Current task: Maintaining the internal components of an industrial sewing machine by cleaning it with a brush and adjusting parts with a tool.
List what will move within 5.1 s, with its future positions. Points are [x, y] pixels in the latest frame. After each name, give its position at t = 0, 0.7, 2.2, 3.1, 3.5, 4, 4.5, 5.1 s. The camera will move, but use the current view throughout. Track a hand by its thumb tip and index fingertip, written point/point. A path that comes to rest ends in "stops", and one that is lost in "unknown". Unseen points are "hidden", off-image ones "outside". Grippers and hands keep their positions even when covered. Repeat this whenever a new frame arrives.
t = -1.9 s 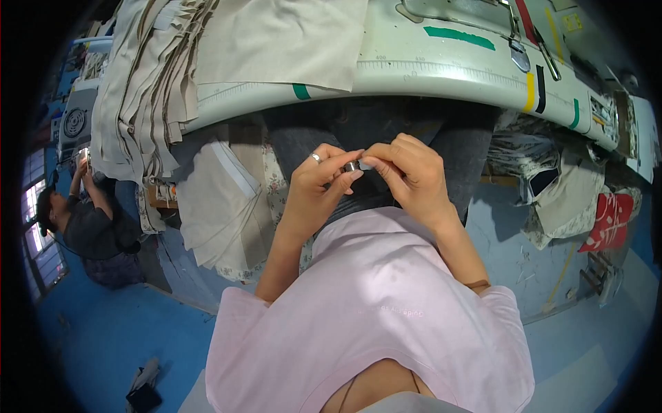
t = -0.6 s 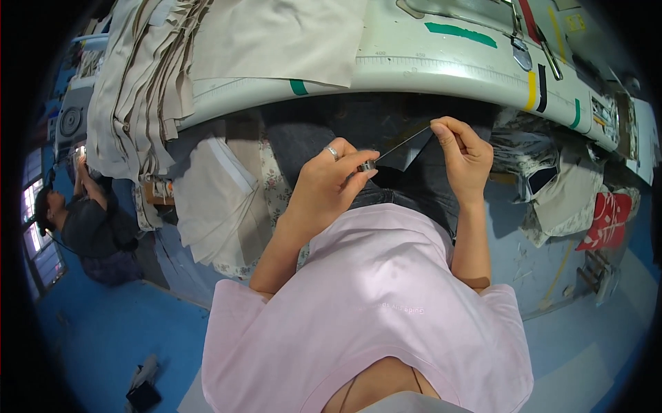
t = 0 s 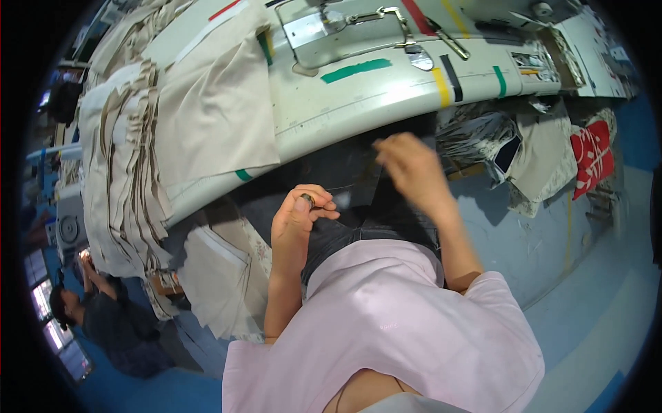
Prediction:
small round metal bobbin case: [306, 200] [294, 179] hidden [191, 105] stops
metal thread snips with black blades: [449, 40] hidden [288, 83] [292, 75] stops
white TYPICAL sewing machine head: [357, 12] [357, 12] [357, 12] [357, 12] outside outside hidden outside
left hand: [299, 198]/[323, 201] [296, 178]/[311, 190] [197, 93]/[181, 91] outside outside outside unknown
right hand: [385, 153]/[382, 147] [409, 147]/[409, 120] [295, 100]/[293, 72] [480, 42]/[478, 33] outside outside unknown

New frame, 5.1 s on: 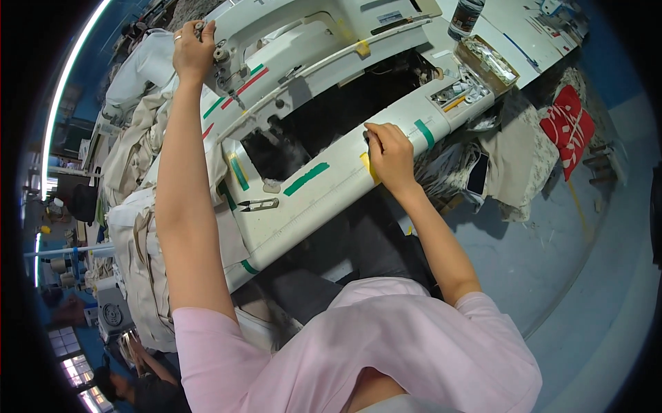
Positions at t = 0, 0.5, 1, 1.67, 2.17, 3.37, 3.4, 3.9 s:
white TYPICAL sewing machine head: [290, 15] [280, 13] [304, 2] [311, 11] [305, 7] outside stops
right hand: [371, 133]/[369, 127] [364, 136]/[363, 129] [379, 134]/[373, 126] [380, 136]/[376, 129] [379, 115]/[372, 104] [343, 25]/[346, 22] [342, 25]/[344, 23] [348, 22]/[346, 19]

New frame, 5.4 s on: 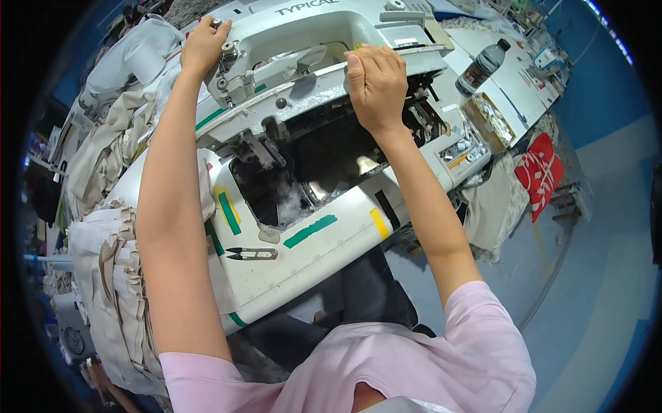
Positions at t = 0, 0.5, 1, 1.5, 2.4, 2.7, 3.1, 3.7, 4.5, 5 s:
white TYPICAL sewing machine head: [308, 19] [304, 24] [295, 66] [297, 80] stops
clump of grey lint: hidden hidden [261, 143] [264, 149] [257, 148] [265, 162] [266, 157] hidden hidden hidden
left hand: [231, 22]/[218, 26] [220, 20]/[198, 18] [189, 154]/[189, 149] [255, 134]/[257, 136] [252, 125]/[249, 123] [258, 147]/[258, 149] [259, 136]/[261, 136] [272, 119]/[275, 105] [244, 138]/[231, 135] [236, 135]/[226, 133]
right hand: [348, 58]/[351, 58] [425, 71]/[425, 51] [315, 117]/[297, 98] [354, 189]/[338, 180] [347, 189]/[331, 184] stops

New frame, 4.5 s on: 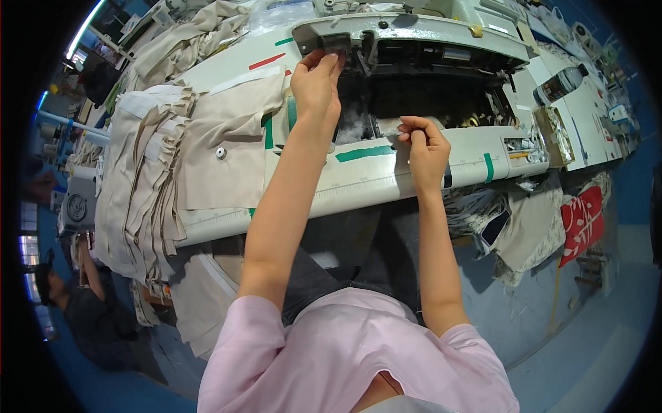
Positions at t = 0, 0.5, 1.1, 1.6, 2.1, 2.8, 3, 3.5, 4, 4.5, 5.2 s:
dark-handled screwdriver: hidden hidden hidden hidden hidden hidden hidden [461, 100] [358, 88] [364, 69] [378, 79]
left hand: [332, 53]/[320, 49] [325, 51]/[315, 48] [333, 19]/[329, 16] [326, 52]/[323, 52] [312, 50]/[306, 52] [322, 80]/[326, 82] [342, 73]/[341, 69] [343, 68]/[351, 62] [342, 69]/[343, 66] [343, 67]/[349, 62] [334, 59]/[344, 56]
right hand: [416, 130]/[402, 119] [412, 131]/[399, 120] [412, 130]/[398, 119] [411, 131]/[399, 122] [450, 148]/[442, 136] [497, 31]/[492, 23] [513, 30]/[508, 26] [498, 115]/[504, 102] [361, 104]/[369, 94] [366, 83]/[375, 73] [386, 97]/[402, 92]

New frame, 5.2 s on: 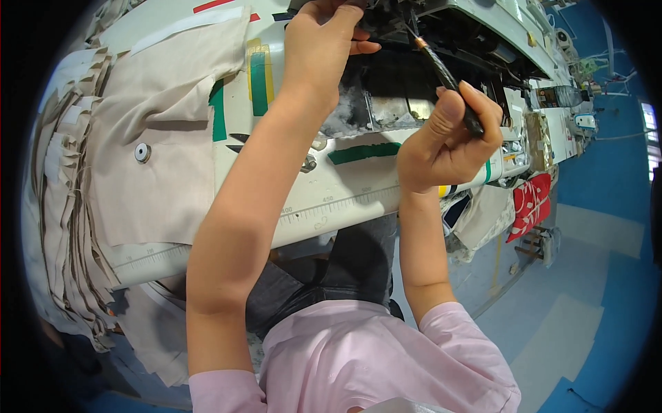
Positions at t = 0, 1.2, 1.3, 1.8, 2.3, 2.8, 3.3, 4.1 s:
dark-handled screwdriver: [433, 60] [409, 32] [411, 27] [428, 13] outside outside [432, 5] [428, 4]
left hand: [339, 5]/[353, 6] [346, 6]/[347, 9] [350, 1]/[356, 6] [342, 4]/[350, 5] [335, 5]/[348, 7] [327, 8]/[342, 12] [323, 12]/[337, 14] outside/[351, 5]
right hand: [441, 91]/[465, 91] [394, 45]/[429, 37] [402, 43]/[435, 36] [420, 5]/[429, 0] outside outside outside outside

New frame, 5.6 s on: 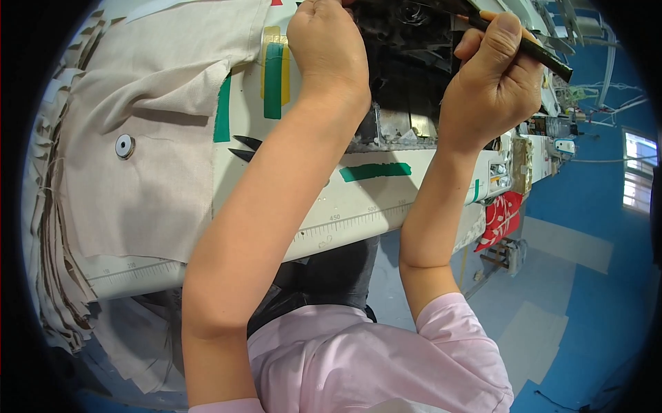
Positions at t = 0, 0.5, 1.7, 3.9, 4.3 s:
metal thread snips with black blades: [248, 150] [248, 150] [248, 150] [338, 32] [344, 38]
dark-handled screwdriver: [496, 31] [493, 33] [462, 202] [172, 81] [172, 81]
left hand: outside/[357, 1] outside [321, 128]/[323, 103] [264, 83]/[278, 55] [260, 86]/[276, 56]
right hand: [506, 20]/[482, 16] [514, 22]/[486, 21] [443, 202]/[452, 192] [375, 9]/outside [385, 14]/outside

